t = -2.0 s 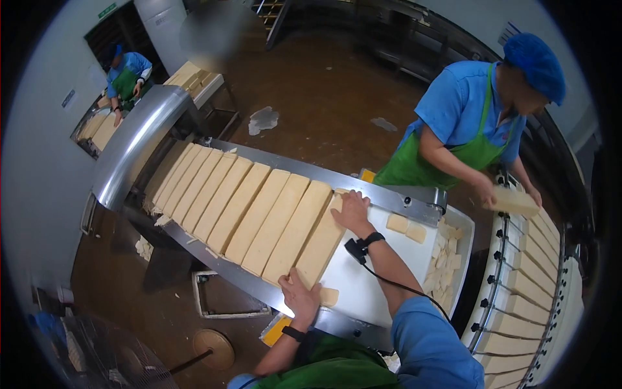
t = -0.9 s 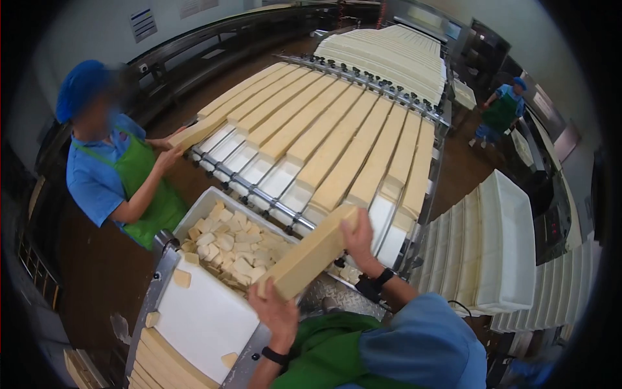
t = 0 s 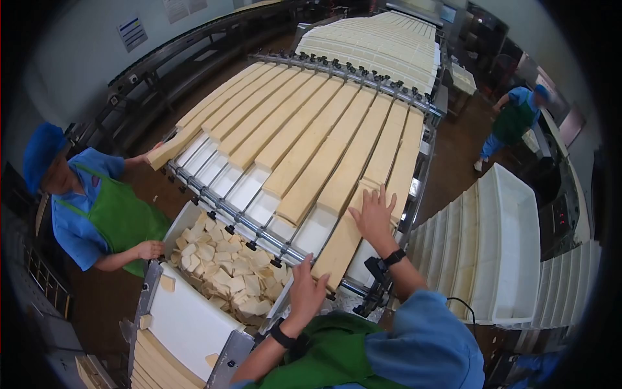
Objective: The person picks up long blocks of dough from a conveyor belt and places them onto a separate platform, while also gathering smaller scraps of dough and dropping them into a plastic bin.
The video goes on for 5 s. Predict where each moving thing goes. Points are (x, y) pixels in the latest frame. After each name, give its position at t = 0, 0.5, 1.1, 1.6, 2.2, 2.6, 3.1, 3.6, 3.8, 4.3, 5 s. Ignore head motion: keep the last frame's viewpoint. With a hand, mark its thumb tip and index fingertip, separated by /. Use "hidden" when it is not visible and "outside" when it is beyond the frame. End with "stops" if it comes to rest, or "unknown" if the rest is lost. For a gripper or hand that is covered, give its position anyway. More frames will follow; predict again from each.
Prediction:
long dough block: (345, 243) (347, 227) (340, 223) (337, 223) (346, 219) stops
long dough block: (167, 362) (167, 362) (167, 362) (167, 362) (167, 362) (174, 347) (174, 342) (188, 329) (199, 318) (337, 281) (366, 271)
left hand: (326, 277)/(312, 255) (319, 274)/(319, 245) (257, 297)/(245, 280) (239, 324)/(223, 313) (203, 381)/(191, 388) (199, 369)/(187, 379) (200, 363)/(184, 370) (208, 356)/(186, 356) (208, 353)/(188, 349) (318, 334)/(300, 301) (344, 325)/(334, 298)
right hand: (350, 208)/(367, 190) (329, 273)/(325, 245) (331, 271)/(318, 268) (329, 269)/(318, 266) (266, 287)/(255, 277) (151, 331)/(142, 323) (154, 324)/(148, 312) (173, 306)/(175, 290) (194, 299)/(197, 279) (372, 228)/(382, 218) (370, 230)/(387, 215)

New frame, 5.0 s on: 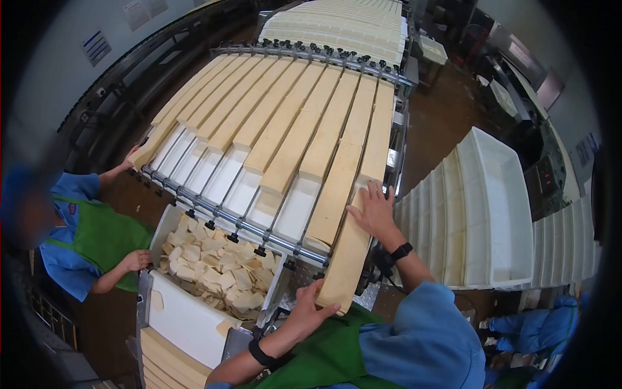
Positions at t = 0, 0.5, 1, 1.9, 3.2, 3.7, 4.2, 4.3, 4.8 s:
long dough block: (350, 248) (357, 228) (353, 224) (334, 177) stops
long dough block: (175, 355) (175, 355) (175, 355) (175, 355) (175, 355) (183, 332) (184, 316) (185, 315) (184, 275)
small stack of dough slices: hidden hidden (343, 267) (358, 240) hidden hidden hidden hidden hidden
left hand: (337, 307)/(322, 280) (339, 277)/(326, 253) (336, 280)/(328, 251) (324, 282)/(319, 254) (209, 356)/(195, 369) (215, 353)/(201, 365) (211, 343)/(193, 353) (213, 339)/(195, 350) (206, 310)/(181, 313)
right hand: (350, 206)/(365, 189) (347, 262)/(352, 237) (341, 280)/(350, 251) (360, 245)/(372, 210) (231, 235)/(217, 217) (154, 323)/(144, 313) (158, 301)/(152, 287) (156, 294)/(152, 282) (166, 249)/(164, 230)

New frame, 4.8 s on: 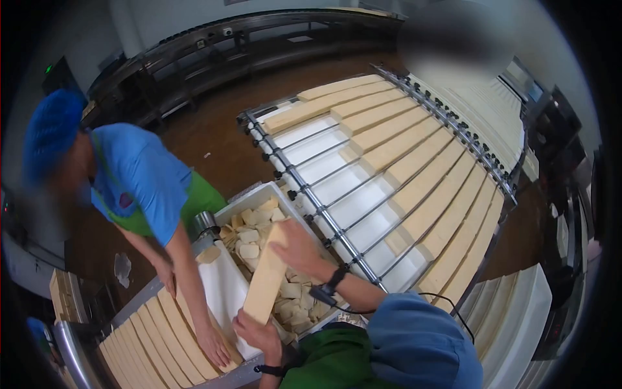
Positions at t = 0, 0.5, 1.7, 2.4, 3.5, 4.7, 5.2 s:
long dough block: (267, 274) (357, 203) (369, 199) (383, 191) stops
long dough block: (175, 343) (175, 343) (175, 343) (175, 343) (180, 337) (261, 305) (374, 231)
small stack of dough slices: hidden hidden (336, 226) (417, 257) hidden hidden hidden
left hand: (268, 317)/(241, 309) (340, 235)/(329, 205) (307, 244)/(303, 225) (306, 294)/(298, 278) (220, 362)/(198, 368) (251, 337)/(230, 329) (351, 268)/(338, 236)
right hand: (272, 244)/(279, 223) (371, 190)/(383, 182) (332, 239)/(348, 214) (407, 261)/(430, 239) (174, 312)/(164, 297) (273, 282)/(286, 260) (382, 214)/(393, 204)

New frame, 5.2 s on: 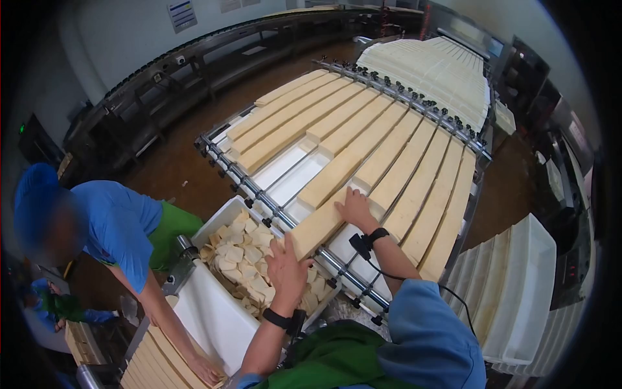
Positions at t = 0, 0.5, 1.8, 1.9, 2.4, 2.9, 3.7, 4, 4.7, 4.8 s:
long dough block: (326, 222) (334, 210) (330, 219) (340, 206) stops
long dough block: (173, 365) (173, 365) (173, 365) (173, 365) (173, 365) (173, 365) (194, 341) (196, 341) (201, 337) (204, 333)
thin dough scrap: hidden (290, 245) (291, 254) (290, 260) (267, 291) hidden hidden hidden hidden hidden
small stack of dough slices: hidden hidden (309, 242) (332, 244) (416, 291) (415, 279) hidden hidden hidden hidden
left hand: (307, 261)/(287, 233) (294, 249)/(280, 232) (294, 261)/(284, 241) (291, 265)/(281, 245) (267, 295)/(258, 278) (258, 306)/(246, 290) (222, 370)/(207, 379) (223, 366)/(204, 375) (226, 361)/(204, 365) (229, 360)/(205, 361)
right hand: (338, 203)/(348, 190) (304, 248)/(319, 223) (307, 255)/(319, 229) (329, 260)/(346, 232) (411, 304)/(424, 279) (405, 294)/(424, 266) (177, 327)/(165, 318) (171, 322)/(166, 311) (183, 315)/(180, 300) (191, 307)/(189, 291)

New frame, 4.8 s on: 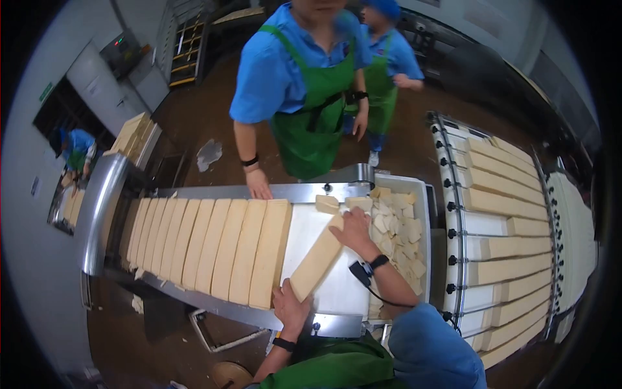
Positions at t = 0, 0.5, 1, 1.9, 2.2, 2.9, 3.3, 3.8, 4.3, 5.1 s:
long dough block: (317, 259) (374, 272) (494, 223) (499, 221) (507, 228) stops
long dough block: (270, 253) (270, 253) (270, 253) (270, 253) (270, 253) (273, 258) (280, 256) (282, 257) (305, 255) (426, 285)
thin dough scrap: hidden hidden hidden (467, 212) (459, 223) hidden hidden hidden hidden hidden
left hand: (311, 299)/(287, 280) (329, 298)/(315, 279) (458, 238)/(468, 212) (467, 221)/(468, 205) (453, 231)/(455, 210) (275, 307)/(256, 302) (289, 299)/(262, 289) (294, 299)/(265, 289) (305, 296)/(280, 284) (367, 295)/(369, 275)
right hand: (332, 228)/(344, 215) (380, 253)/(396, 239) (505, 215)/(512, 214) (476, 255)/(488, 235) (471, 263)/(482, 242) (280, 253)/(278, 230) (282, 219)/(288, 207) (283, 218)/(291, 203) (317, 223)/(327, 209) (447, 277)/(464, 271)

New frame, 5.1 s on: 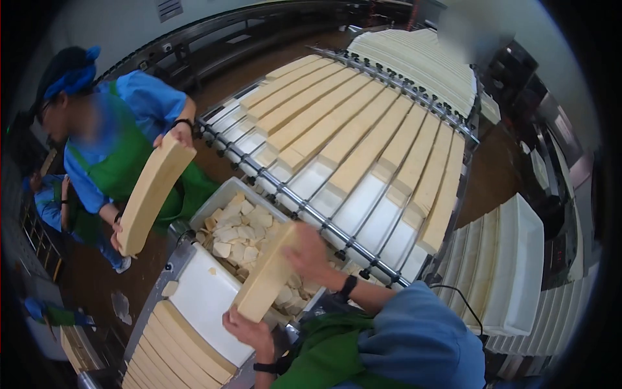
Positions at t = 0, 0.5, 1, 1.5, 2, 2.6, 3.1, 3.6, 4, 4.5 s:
long dough block: (269, 274) (361, 207) (374, 190) (357, 163) (357, 163) hidden hidden hidden hidden hidden
long dough block: (194, 342) (194, 342) (194, 342) (194, 342) (194, 342) (204, 328) (222, 308) (299, 261) (378, 231) (389, 218)
thin dough scrap: hidden hidden (339, 224) (331, 235) hidden hidden hidden hidden hidden hidden
left hand: (255, 314)/(233, 305) (353, 242)/(331, 216) (346, 221)/(327, 206) (326, 236)/(320, 217) (229, 355)/(211, 363) (236, 348)/(216, 362) (245, 339)/(216, 343) (279, 304)/(258, 291) (369, 266)/(356, 241) (375, 245)/(364, 225)
right hand: (284, 248)/(295, 226) (364, 176)/(376, 173) (363, 187)/(378, 171) (342, 228)/(339, 204) (260, 276)/(246, 256) (173, 308)/(166, 295) (203, 281)/(204, 266) (326, 232)/(336, 213) (388, 193)/(396, 189) (387, 200)/(401, 185)

